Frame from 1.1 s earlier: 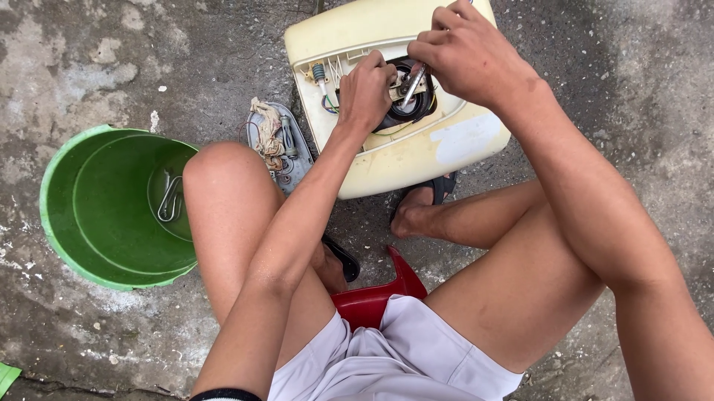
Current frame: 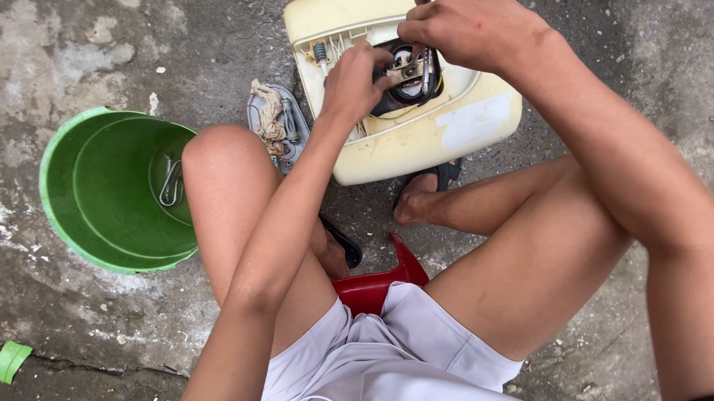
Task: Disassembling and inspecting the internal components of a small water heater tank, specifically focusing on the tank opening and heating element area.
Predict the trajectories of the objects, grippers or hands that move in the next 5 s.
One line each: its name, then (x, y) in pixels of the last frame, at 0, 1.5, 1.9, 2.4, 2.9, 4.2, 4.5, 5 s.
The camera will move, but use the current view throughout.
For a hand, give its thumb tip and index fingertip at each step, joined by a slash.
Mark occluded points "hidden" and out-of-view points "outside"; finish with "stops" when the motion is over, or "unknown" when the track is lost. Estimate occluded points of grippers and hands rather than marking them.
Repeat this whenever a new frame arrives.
metal T-handle socket wrench: (426, 50) (424, 38) (428, 35) (428, 42) (425, 43) (432, 37) (421, 44) (432, 23)
right hand: (428, 40)/(430, 44) (444, 45)/(432, 35) (446, 38)/(434, 42) (430, 53)/(432, 56) (427, 56)/(427, 59) (438, 56)/(438, 59) (426, 60)/(411, 59) (444, 35)/(433, 36)

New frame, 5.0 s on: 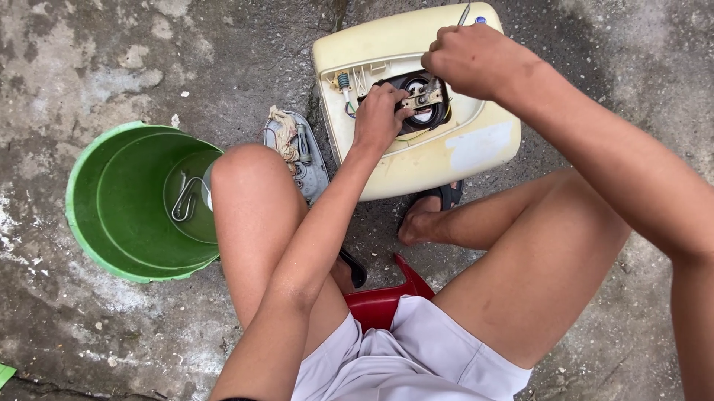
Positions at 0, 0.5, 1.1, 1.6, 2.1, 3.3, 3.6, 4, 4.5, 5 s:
metal T-handle socket wrench: (443, 56) (438, 71) (433, 64) (439, 65) (433, 72) (427, 73) (418, 86) (412, 78) (429, 78) (438, 67)
left hand: (413, 109)/(406, 93) (412, 110)/(406, 94) (413, 109)/(406, 93) (413, 110)/(406, 93) (413, 111)/(406, 93) (413, 110)/(406, 94) (399, 110)/(402, 104) (405, 110)/(402, 104) (414, 108)/(407, 91) (417, 108)/(408, 92)
right hand: (454, 66)/(443, 66) (441, 90)/(436, 90) (438, 72)/(431, 71) (452, 83)/(445, 79) (442, 97)/(438, 93) (436, 93)/(430, 90) (419, 108)/(426, 112) (419, 97)/(420, 99) (421, 101)/(428, 96) (438, 82)/(437, 73)

